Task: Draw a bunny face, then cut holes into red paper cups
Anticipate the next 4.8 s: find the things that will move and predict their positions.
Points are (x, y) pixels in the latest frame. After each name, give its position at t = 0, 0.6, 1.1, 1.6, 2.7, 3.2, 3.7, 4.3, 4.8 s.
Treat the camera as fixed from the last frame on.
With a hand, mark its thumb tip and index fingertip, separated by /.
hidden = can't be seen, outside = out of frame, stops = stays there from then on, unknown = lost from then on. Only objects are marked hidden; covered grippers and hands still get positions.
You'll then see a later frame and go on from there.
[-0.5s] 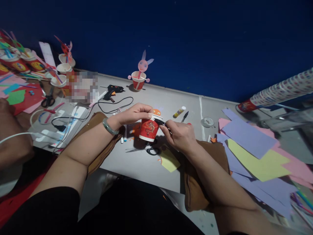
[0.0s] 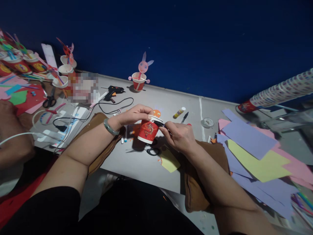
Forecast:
red paper cup: (149, 130) (147, 131) (152, 123) (150, 112) (157, 108) (161, 110) (160, 113) (160, 119) (154, 106)
small black thread snips: (160, 124) (159, 124) (173, 116) (173, 117) (178, 116) (178, 116) (175, 119) stops
left hand: (155, 119)/(148, 122) (155, 120)/(146, 122) (154, 112)/(149, 114) (146, 101)/(146, 101) (154, 104)/(153, 106) (158, 119)/(160, 115) (164, 129)/(159, 97) (161, 131)/(162, 108) (161, 120)/(158, 105)
right hand: (161, 127)/(166, 131) (161, 128)/(167, 133) (170, 119)/(170, 127) (168, 119)/(171, 127) (163, 119)/(171, 123) (164, 121)/(175, 123) (160, 125)/(171, 126) (159, 124)/(167, 124) (167, 118)/(168, 126)

